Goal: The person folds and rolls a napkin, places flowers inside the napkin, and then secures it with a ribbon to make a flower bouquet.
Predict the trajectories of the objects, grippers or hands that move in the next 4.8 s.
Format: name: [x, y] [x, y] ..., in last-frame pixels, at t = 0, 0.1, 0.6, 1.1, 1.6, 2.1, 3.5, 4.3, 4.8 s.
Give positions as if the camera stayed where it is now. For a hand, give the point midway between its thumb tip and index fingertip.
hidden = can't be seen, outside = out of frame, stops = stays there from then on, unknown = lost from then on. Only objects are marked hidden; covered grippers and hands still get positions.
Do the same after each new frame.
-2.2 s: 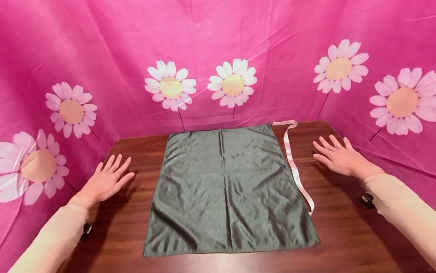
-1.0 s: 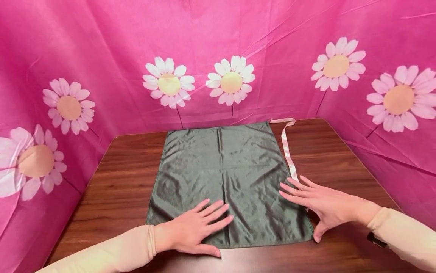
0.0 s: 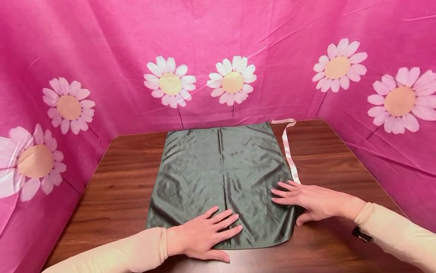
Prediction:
dark green satin napkin: [224, 182] [224, 182] [222, 182] [220, 181] [219, 178] [217, 180] [215, 180] [218, 187] [218, 187]
left hand: [239, 247] [238, 246] [246, 237] [251, 211] [250, 195] [243, 184] [212, 170] [219, 180] [217, 182]
right hand: [291, 215] [290, 211] [288, 200] [274, 188] [263, 177] [256, 167] [262, 156] [268, 162] [268, 162]

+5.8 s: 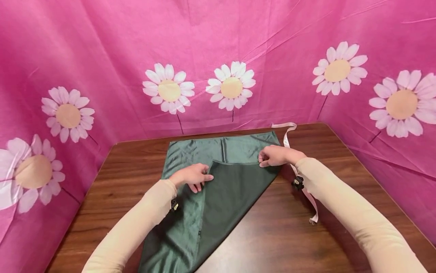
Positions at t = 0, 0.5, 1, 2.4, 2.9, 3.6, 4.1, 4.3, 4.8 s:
dark green satin napkin: [214, 190] [205, 185] [202, 182] [198, 178] [198, 179] [199, 178] [203, 174] stops
left hand: [214, 178] [195, 155] [183, 154] [172, 149] [171, 148] [173, 148] [178, 145] [179, 145] [181, 143]
right hand: [266, 165] [257, 150] [261, 141] [261, 137] [263, 138] [265, 136] [268, 133] [269, 132] unknown

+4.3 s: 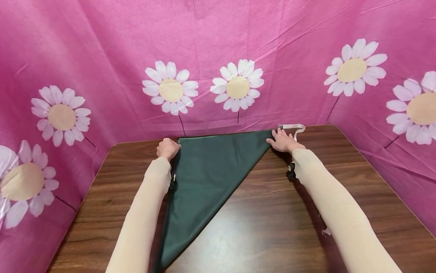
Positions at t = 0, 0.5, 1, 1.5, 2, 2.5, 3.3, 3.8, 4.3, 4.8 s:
left hand: [181, 147] [183, 146] [181, 150] [202, 191] [213, 208] unknown

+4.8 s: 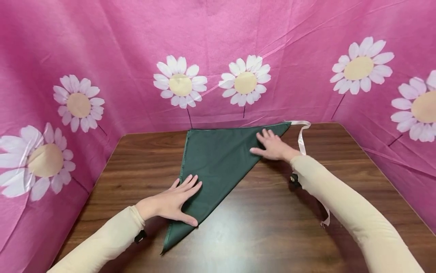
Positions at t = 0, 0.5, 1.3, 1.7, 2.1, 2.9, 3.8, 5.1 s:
left hand: [203, 205] [195, 215] [182, 225] unknown
right hand: [259, 142] [218, 203] [204, 236] unknown

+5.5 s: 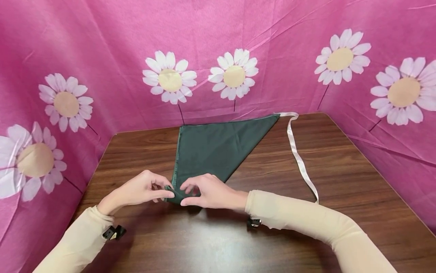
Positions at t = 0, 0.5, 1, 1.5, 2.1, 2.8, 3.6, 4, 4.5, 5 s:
left hand: [174, 199] [171, 198] [173, 195] [168, 200] [173, 194] [177, 197] [179, 204] [178, 205] [178, 209] [181, 210]
right hand: [184, 200] [182, 204] [179, 203] [179, 199] [180, 191] [181, 196] [182, 202] [182, 204] [182, 206] [183, 211]

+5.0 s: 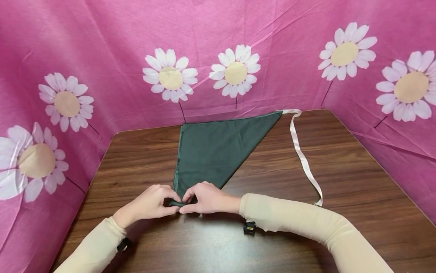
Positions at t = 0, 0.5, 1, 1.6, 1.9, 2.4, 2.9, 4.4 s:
left hand: [183, 210] [182, 207] [184, 207] [187, 202] [188, 204] [189, 201] [191, 198] [193, 201]
right hand: [185, 210] [188, 205] [188, 202] [191, 206] [193, 203] [195, 199] [199, 200] [205, 202]

